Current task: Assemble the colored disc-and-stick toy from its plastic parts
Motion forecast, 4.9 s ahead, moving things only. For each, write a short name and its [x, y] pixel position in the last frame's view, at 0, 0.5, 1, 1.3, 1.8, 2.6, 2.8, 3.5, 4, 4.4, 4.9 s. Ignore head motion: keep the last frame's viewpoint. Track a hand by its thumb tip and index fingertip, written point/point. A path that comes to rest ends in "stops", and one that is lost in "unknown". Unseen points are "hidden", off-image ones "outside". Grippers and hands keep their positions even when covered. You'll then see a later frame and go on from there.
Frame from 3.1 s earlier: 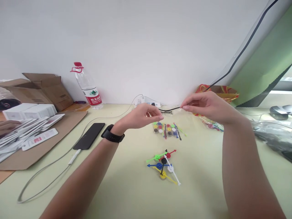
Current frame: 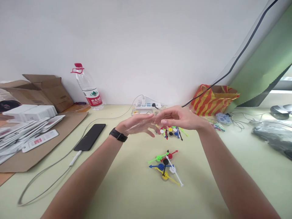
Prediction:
clear plastic bag: [144, 123] [150, 133] [148, 132] [142, 127] [134, 119] [141, 125] [142, 122] [147, 122] [148, 121] [148, 122] [149, 125]
green spinner arrow: [158, 158] [158, 158] [158, 158] [158, 158] [156, 159] [170, 103] [165, 107] [151, 128] [150, 127] [151, 129] [151, 131]
white spinner arrow: [172, 169] [172, 169] [172, 169] [172, 169] [172, 169] [172, 169] [172, 169] [172, 169] [173, 169] [176, 159] [177, 104]
left hand: [155, 115]/[165, 125] [169, 125]/[176, 139] [166, 130]/[178, 135] [155, 132]/[163, 132] [137, 111]/[148, 114] [145, 116]/[159, 120] [147, 112]/[161, 116] [148, 112]/[160, 114] [147, 111]/[159, 113] [148, 112]/[159, 114] [150, 114]/[162, 117]
right hand: [161, 124]/[156, 126] [168, 150]/[145, 137] [177, 153]/[149, 135] [167, 134]/[153, 126] [156, 164]/[150, 161] [173, 96]/[172, 96] [167, 99]/[166, 100] [166, 128]/[164, 129] [170, 162]/[165, 158] [176, 151]/[168, 147] [187, 100]/[189, 98]

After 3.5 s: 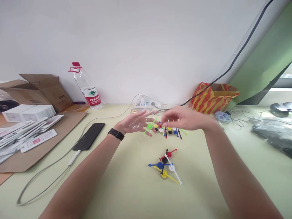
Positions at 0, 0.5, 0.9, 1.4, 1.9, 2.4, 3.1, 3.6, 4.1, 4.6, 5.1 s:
clear plastic bag: [146, 120] [146, 119] [147, 121] [148, 123] stops
green spinner arrow: [150, 127] [149, 126] [149, 127] [150, 130] [153, 132] [153, 132] [153, 129] [153, 129] [153, 131] stops
white spinner arrow: [172, 168] [172, 167] [174, 157] [175, 102] [159, 121] [159, 118] [157, 124] [156, 125] [157, 126] [158, 127] hidden
blue spinner arrow: [160, 165] [160, 165] [160, 165] [160, 165] [160, 165] [160, 165] [160, 165] [159, 167] [164, 122] [165, 105] [150, 128]
left hand: [146, 110]/[159, 112] [146, 110]/[158, 112] [147, 111]/[158, 113] [148, 112]/[161, 116] [151, 113]/[163, 116] [152, 113]/[163, 115] [151, 111]/[160, 112] stops
right hand: [164, 126]/[163, 128] [169, 160]/[164, 157] [175, 150]/[167, 145] [185, 98]/[188, 96] [162, 113]/[163, 110] [163, 110]/[165, 108] [165, 148]/[163, 147] [167, 161]/[164, 157] [170, 117]/[169, 118] [171, 99]/[172, 101] [167, 103]/[167, 108]

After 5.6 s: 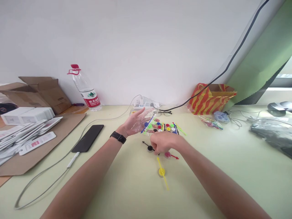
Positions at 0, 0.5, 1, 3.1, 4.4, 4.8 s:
clear plastic bag: [146, 120] [146, 123] [149, 125] [145, 118] [157, 128] [152, 133]
green spinner arrow: [150, 127] [150, 129] [154, 133] hidden hidden [154, 142]
blue spinner arrow: [146, 125] [146, 126] [150, 131] hidden hidden hidden
black spinner arrow: [150, 148] [164, 103] [153, 117] [147, 118] hidden hidden
red spinner arrow: [168, 155] [168, 155] [168, 155] [168, 154] [163, 125] [157, 125]
left hand: [145, 108]/[156, 111] [146, 110]/[159, 115] [151, 113]/[164, 119] [152, 124]/[152, 121] [163, 133]/[164, 129] [160, 138]/[161, 129]
right hand: [158, 155]/[160, 153] [172, 104]/[172, 107] [162, 112]/[160, 117] [165, 153]/[157, 153] [166, 115]/[170, 122] [162, 139]/[162, 142]

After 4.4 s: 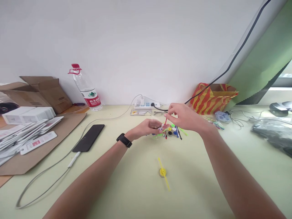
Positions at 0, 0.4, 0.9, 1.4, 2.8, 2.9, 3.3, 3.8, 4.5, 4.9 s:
clear plastic bag: [158, 128] [153, 133] [153, 135] [155, 137] [153, 135] [153, 135] [153, 134] stops
red spinner arrow: [165, 125] [159, 125] [154, 133] [156, 130] [157, 134] [157, 134] [156, 133] [153, 131] hidden hidden
yellow spinner arrow: [163, 172] [163, 172] [155, 160] [155, 113] [176, 170] [174, 149] [161, 111] [144, 124] [150, 127] [150, 126]
left hand: [164, 133]/[165, 129] [161, 138]/[162, 129] [159, 144]/[156, 137] [160, 146]/[158, 134] [159, 146]/[156, 137] [159, 146]/[156, 137] [159, 145]/[155, 137] [158, 142]/[154, 138] [159, 144]/[157, 138] [160, 144]/[157, 139]
right hand: [167, 115]/[172, 122] [163, 139]/[163, 142] [160, 162]/[153, 158] [158, 104]/[160, 101] [176, 174]/[180, 174] [171, 155]/[177, 156] [156, 115]/[161, 116] [147, 120]/[153, 125] [155, 121]/[157, 125] [155, 120]/[155, 125]

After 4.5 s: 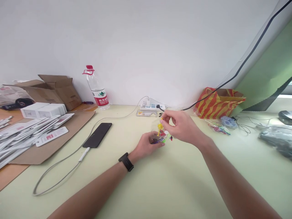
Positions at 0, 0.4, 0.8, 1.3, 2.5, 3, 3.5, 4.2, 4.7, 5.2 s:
clear plastic bag: [159, 134] [160, 133] [160, 133] [165, 139] [163, 148] [164, 157] stops
green spinner arrow: hidden hidden hidden [172, 144] [170, 148] [171, 160] stops
white spinner arrow: hidden hidden hidden hidden [166, 150] [166, 161] stops
blue spinner arrow: hidden hidden hidden [165, 147] [160, 151] [160, 163] stops
black spinner arrow: hidden hidden hidden hidden [160, 148] [160, 158] stops
red spinner arrow: hidden hidden hidden [166, 133] [164, 143] [162, 152] stops
yellow spinner arrow: [160, 127] [160, 125] [159, 132] [161, 134] [158, 146] [158, 153] stops
left hand: [166, 144]/[164, 139] [167, 144]/[164, 139] [166, 143]/[165, 139] [167, 146]/[167, 136] [165, 138]/[166, 143] [165, 141]/[165, 140] [160, 137]/[161, 136] [163, 139]/[161, 137] stops
right hand: [165, 121]/[167, 125] [165, 120]/[165, 125] [161, 125]/[163, 129] [171, 131]/[173, 135] [172, 136]/[172, 140] [171, 138]/[169, 138] [173, 137]/[169, 137] [175, 135]/[171, 137] [169, 139]/[168, 143] [170, 139]/[169, 140]

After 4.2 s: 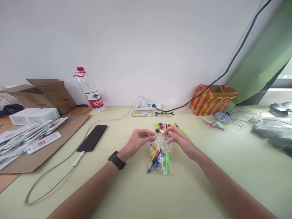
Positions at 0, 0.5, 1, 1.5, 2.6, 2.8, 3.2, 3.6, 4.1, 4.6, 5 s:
clear plastic bag: [160, 157] [160, 156] [160, 155] [161, 153] [161, 149] stops
green spinner arrow: [167, 160] [166, 159] [166, 158] [167, 155] [167, 151] [165, 151] [165, 149] [166, 151] [165, 150] stops
white spinner arrow: [162, 160] [161, 159] [161, 158] [162, 156] [162, 152] [161, 151] stops
blue spinner arrow: [156, 164] [156, 162] [156, 162] [156, 160] [158, 156] [156, 154] [156, 154] [157, 156] [155, 153] stops
black spinner arrow: [155, 161] [155, 159] [155, 159] [155, 156] [156, 152] [154, 152] [154, 151] [155, 152] hidden hidden hidden
red spinner arrow: [157, 153] [157, 151] [157, 151] [157, 149] [158, 146] stops
yellow spinner arrow: [154, 154] [154, 153] [153, 152] [154, 150] [155, 147] stops
left hand: [157, 139]/[156, 136] [158, 138]/[158, 139] [157, 137]/[156, 138] [155, 136]/[155, 136] [152, 135]/[153, 135] [154, 136]/[154, 131] [153, 135]/[151, 136] [153, 136]/[152, 136] stops
right hand: [169, 134]/[166, 136] [163, 138]/[162, 142] [164, 138]/[163, 139] [166, 135]/[165, 136] [169, 134]/[166, 133] [166, 136]/[165, 133] [166, 134]/[164, 134] [167, 134]/[164, 133] [166, 135]/[163, 132] [166, 135]/[162, 132] [168, 136]/[164, 136]

